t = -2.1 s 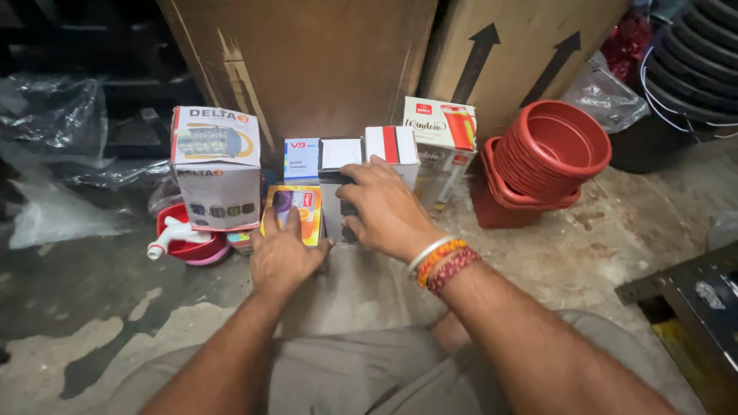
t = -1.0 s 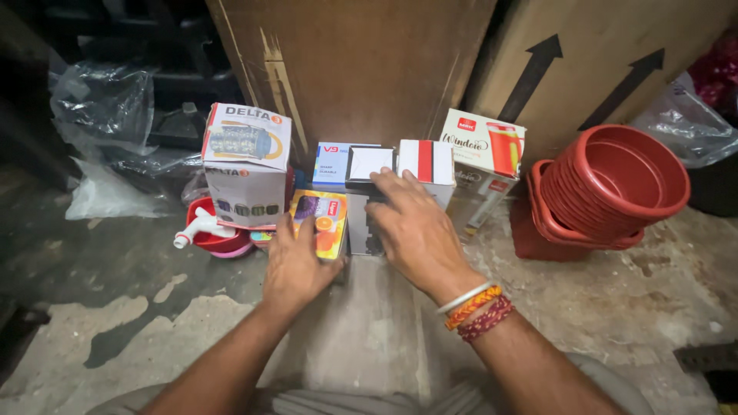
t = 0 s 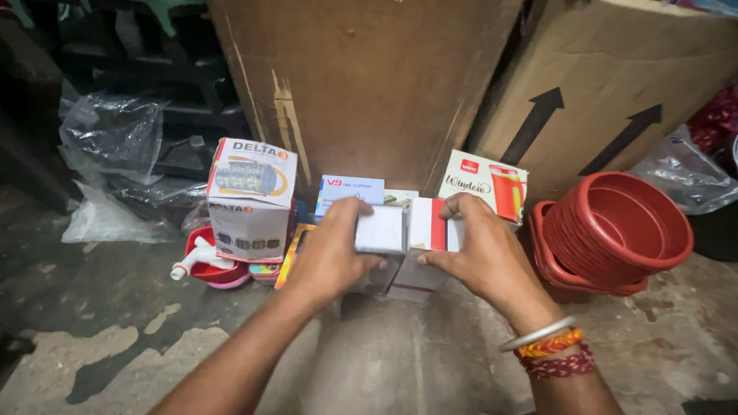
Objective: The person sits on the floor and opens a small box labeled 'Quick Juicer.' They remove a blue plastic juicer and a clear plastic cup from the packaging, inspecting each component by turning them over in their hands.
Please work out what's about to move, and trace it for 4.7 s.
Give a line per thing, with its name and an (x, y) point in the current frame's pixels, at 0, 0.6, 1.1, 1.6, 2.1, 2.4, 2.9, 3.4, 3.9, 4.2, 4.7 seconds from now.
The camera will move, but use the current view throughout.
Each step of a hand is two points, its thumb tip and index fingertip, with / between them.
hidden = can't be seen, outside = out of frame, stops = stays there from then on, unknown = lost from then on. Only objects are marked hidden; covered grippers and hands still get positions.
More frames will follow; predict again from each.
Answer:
Liger Quick Juicer box: (295, 254) (295, 254) (295, 254) (295, 254) (295, 254) (315, 253) (362, 274) (342, 271) (342, 268) (345, 270) (324, 264)
tall black and white box: (378, 244) (352, 130) (357, 130) (349, 133) stops
white vacuum cup box with red stripe: (428, 244) (427, 144) (419, 139) stops
left hand: (382, 263)/(365, 209) (355, 120)/(341, 60) (361, 116)/(348, 57) (376, 167)/(366, 101) (348, 312)/(327, 258) (341, 300)/(307, 258) (362, 330)/(354, 278) (346, 310)/(316, 265) (340, 298)/(329, 277) (355, 308)/(320, 260) (348, 314)/(314, 247)
right hand: (419, 259)/(447, 211) (435, 134)/(462, 70) (429, 141)/(430, 75) (416, 183)/(418, 126) (382, 274)/(383, 226) (379, 289)/(380, 239) (381, 296)/(392, 254) (388, 300)/(398, 275) (386, 296)/(397, 273) (385, 303)/(398, 265) (388, 290)/(384, 253)

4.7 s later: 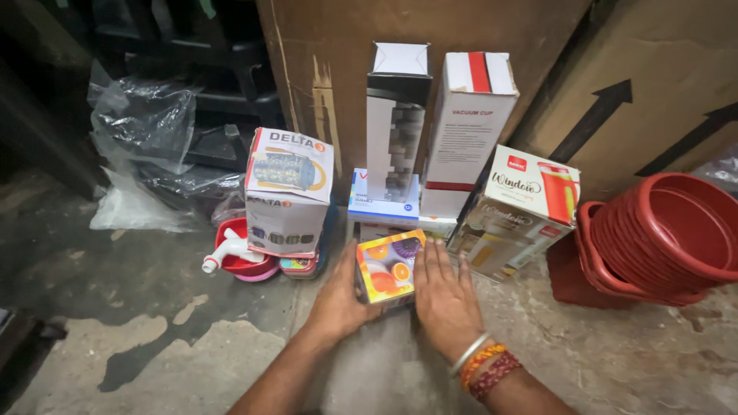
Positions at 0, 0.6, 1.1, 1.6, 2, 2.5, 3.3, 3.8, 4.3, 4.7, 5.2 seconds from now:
Liger Quick Juicer box: (391, 269) (397, 266) (402, 267) (406, 272) (411, 282) (416, 295) (414, 280) (420, 276) (399, 277) (403, 283) (397, 286)
left hand: (384, 310)/(349, 240) (385, 305)/(359, 235) (384, 304)/(358, 235) (389, 307)/(358, 237) (410, 324)/(364, 255) (378, 298)/(368, 251) (391, 316)/(367, 238) (394, 292)/(370, 235) (401, 309)/(367, 240) (393, 325)/(367, 244) (393, 328)/(351, 254)
right hand: (427, 288)/(423, 249) (441, 303)/(422, 255) (403, 310)/(387, 270) (392, 304)/(381, 258) (433, 296)/(450, 276) (388, 344)/(432, 270) (428, 302)/(413, 258) (386, 308)/(383, 259) (415, 295)/(419, 243) (426, 334)/(428, 276) (415, 307)/(425, 261)

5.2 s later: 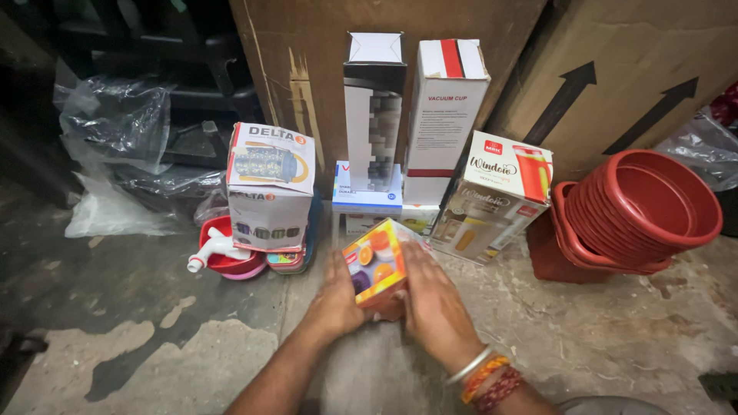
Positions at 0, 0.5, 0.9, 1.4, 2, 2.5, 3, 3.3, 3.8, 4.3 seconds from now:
Liger Quick Juicer box: (381, 266) (392, 255) (391, 260) (398, 265) (395, 265) (393, 268) (392, 265) (399, 269) (398, 265) (392, 269)
left hand: (381, 314)/(336, 245) (389, 304)/(349, 220) (390, 307)/(346, 224) (384, 293)/(351, 229) (379, 299)/(348, 234) (387, 310)/(356, 234) (380, 308)/(355, 234) (386, 315)/(362, 241) (400, 317)/(360, 229) (380, 313)/(356, 238)
right hand: (401, 290)/(408, 244) (409, 292)/(418, 245) (407, 304)/(412, 248) (372, 298)/(362, 253) (385, 282)/(384, 247) (425, 282)/(416, 240) (427, 305)/(450, 233) (424, 307)/(433, 220) (411, 298)/(400, 227) (436, 281)/(423, 243)

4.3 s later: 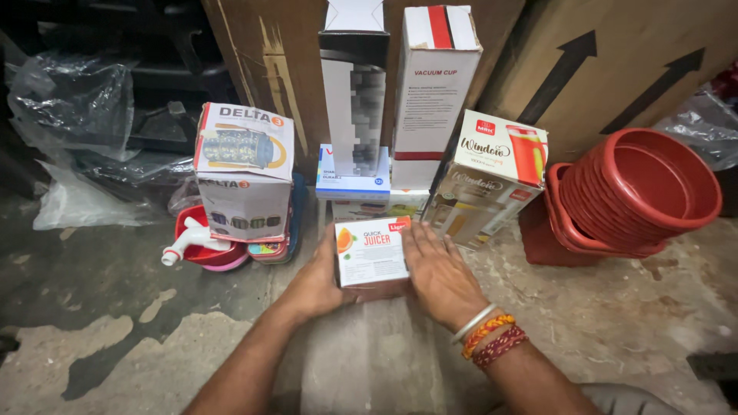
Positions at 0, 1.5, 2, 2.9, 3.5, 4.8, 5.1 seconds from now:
left hand: (364, 298)/(338, 222) (359, 283)/(332, 219) (364, 298)/(336, 219) (366, 303)/(333, 222) (366, 299)/(330, 221) (379, 311)/(348, 225) (379, 307)/(334, 223)
right hand: (421, 265)/(408, 226) (360, 313)/(344, 267) (362, 294)/(363, 224) (383, 314)/(387, 223) (381, 307)/(374, 219) (382, 298)/(382, 223) (377, 306)/(366, 240)

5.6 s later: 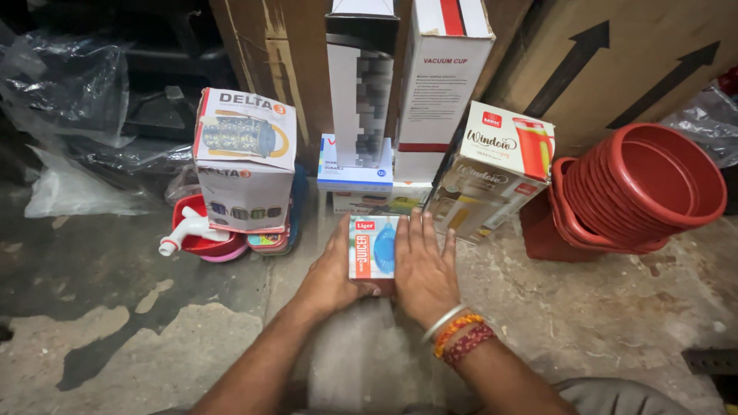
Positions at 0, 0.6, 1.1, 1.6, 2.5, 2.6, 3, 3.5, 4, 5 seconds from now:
left hand: (377, 293)/(342, 211) (379, 292)/(344, 212) (376, 279)/(343, 212) (378, 288)/(341, 215) (372, 291)/(340, 214) (368, 292)/(337, 217) (381, 291)/(341, 216) (381, 288)/(341, 213) (366, 276)/(344, 217) (365, 239)/(353, 238)
right hand: (396, 266)/(407, 213) (430, 291)/(409, 240) (380, 293)/(361, 248) (385, 266)/(382, 213) (411, 294)/(423, 211) (411, 294)/(419, 209) (396, 287)/(387, 215) (405, 291)/(409, 217) (371, 304)/(351, 263) (418, 238)/(432, 223)

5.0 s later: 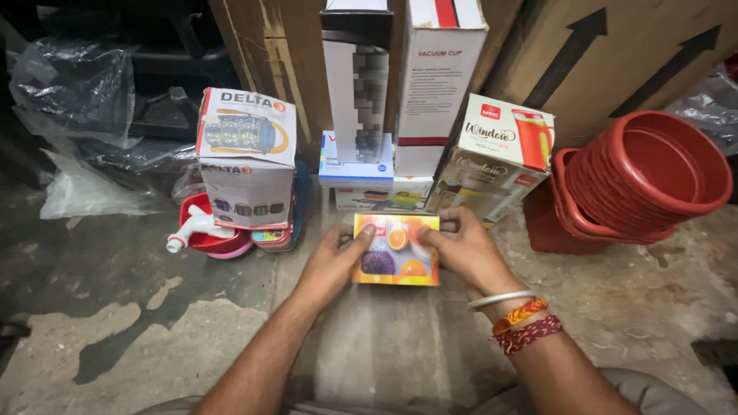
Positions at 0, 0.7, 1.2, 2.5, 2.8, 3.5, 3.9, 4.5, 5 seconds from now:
left hand: (369, 232)/(358, 231) (351, 254)/(341, 217) (351, 255)/(337, 215) (359, 260)/(346, 231) (364, 258)/(350, 228) (365, 250)/(352, 221) (363, 248)/(349, 219) (367, 261)/(348, 255) (367, 265)/(351, 235)
right hand: (422, 230)/(436, 215) (429, 245)/(444, 222) (428, 249)/(434, 240) (383, 297)/(367, 257) (418, 323)/(413, 233) (394, 266)/(394, 225) (419, 284)/(396, 246) (416, 279)/(431, 251) (419, 272)/(434, 249)

